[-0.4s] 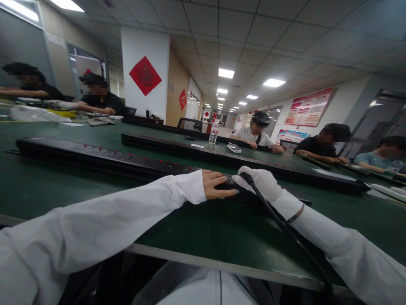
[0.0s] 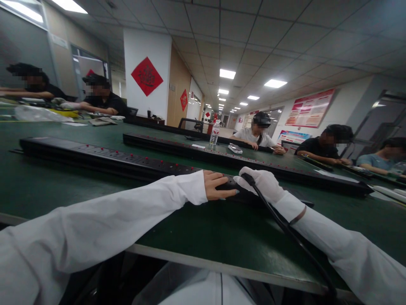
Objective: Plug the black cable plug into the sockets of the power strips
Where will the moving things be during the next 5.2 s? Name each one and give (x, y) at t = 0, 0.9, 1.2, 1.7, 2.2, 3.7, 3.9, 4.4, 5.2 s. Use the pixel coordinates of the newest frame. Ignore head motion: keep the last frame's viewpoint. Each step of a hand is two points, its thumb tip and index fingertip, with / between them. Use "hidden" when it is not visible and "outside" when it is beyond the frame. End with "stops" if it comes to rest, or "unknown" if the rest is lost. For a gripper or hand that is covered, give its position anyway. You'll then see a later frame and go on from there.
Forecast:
black cable with plug: (249, 180) (249, 180) (249, 179) (281, 184) (294, 178) (265, 180) (263, 179) (259, 181) (262, 183)
long black power strip with red switches: (174, 174) (175, 172) (177, 172) (189, 174) (191, 174) (188, 175) stops
left hand: (222, 196)/(235, 192) (222, 196)/(235, 191) (222, 195)/(235, 190) (221, 194)/(235, 188) (222, 194)/(235, 186) stops
right hand: (238, 179)/(243, 178) (238, 179)/(242, 178) (238, 178)/(243, 178) (269, 182)/(269, 184) (278, 170)/(277, 175) (256, 173)/(259, 178) (252, 176)/(255, 180) (253, 173)/(255, 176) (251, 179)/(255, 179)

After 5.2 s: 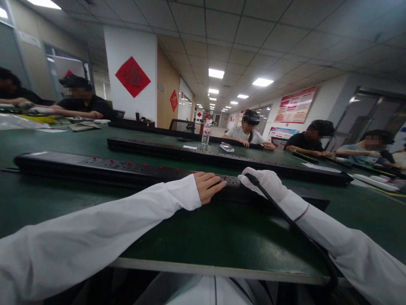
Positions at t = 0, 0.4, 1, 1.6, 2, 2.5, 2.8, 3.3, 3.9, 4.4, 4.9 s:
long black power strip with red switches: (176, 179) (175, 178) (176, 179) (174, 178) (173, 178) (176, 178) (175, 178) (175, 179) (169, 177) stops

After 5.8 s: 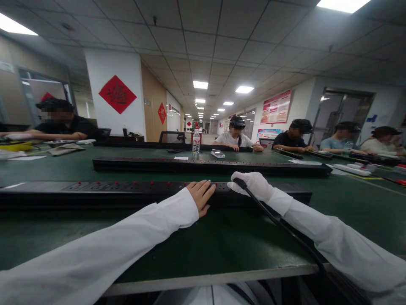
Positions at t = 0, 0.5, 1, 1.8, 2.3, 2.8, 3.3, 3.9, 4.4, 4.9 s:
black cable with plug: (240, 183) (240, 183) (240, 182) (240, 183) (240, 182) (240, 182) (240, 182) (246, 175) (225, 177) (223, 182)
right hand: (231, 184)/(235, 182) (231, 184)/(235, 182) (231, 184)/(235, 182) (230, 184)/(235, 182) (230, 185)/(235, 181) (231, 184)/(235, 182) (231, 184)/(235, 182) (234, 171)/(237, 172) (218, 169)/(222, 170) (213, 182)/(220, 180)

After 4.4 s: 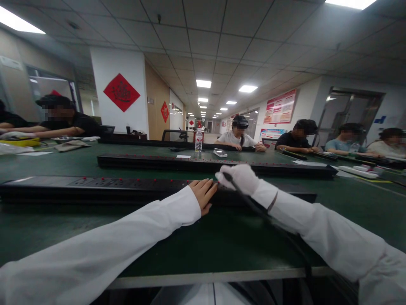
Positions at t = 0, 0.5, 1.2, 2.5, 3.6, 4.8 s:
black cable with plug: (228, 177) (226, 182) (226, 182) (248, 182) stops
long black power strip with red switches: (162, 190) (160, 191) (161, 190) (181, 190) stops
right hand: (222, 168)/(226, 170) (217, 181)/(223, 179) (217, 182)/(224, 180) (239, 180)/(242, 183) stops

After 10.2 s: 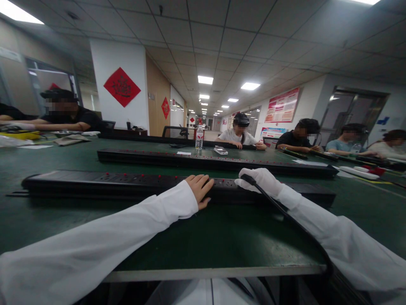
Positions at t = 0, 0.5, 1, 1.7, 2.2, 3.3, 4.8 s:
black cable with plug: (249, 180) (248, 179) (248, 179) (248, 179) (248, 179) (249, 179) (254, 172)
right hand: (239, 180)/(244, 180) (239, 180)/(244, 180) (239, 180)/(244, 179) (239, 180)/(244, 180) (239, 180)/(244, 179) (240, 180)/(244, 180) (242, 168)/(243, 169)

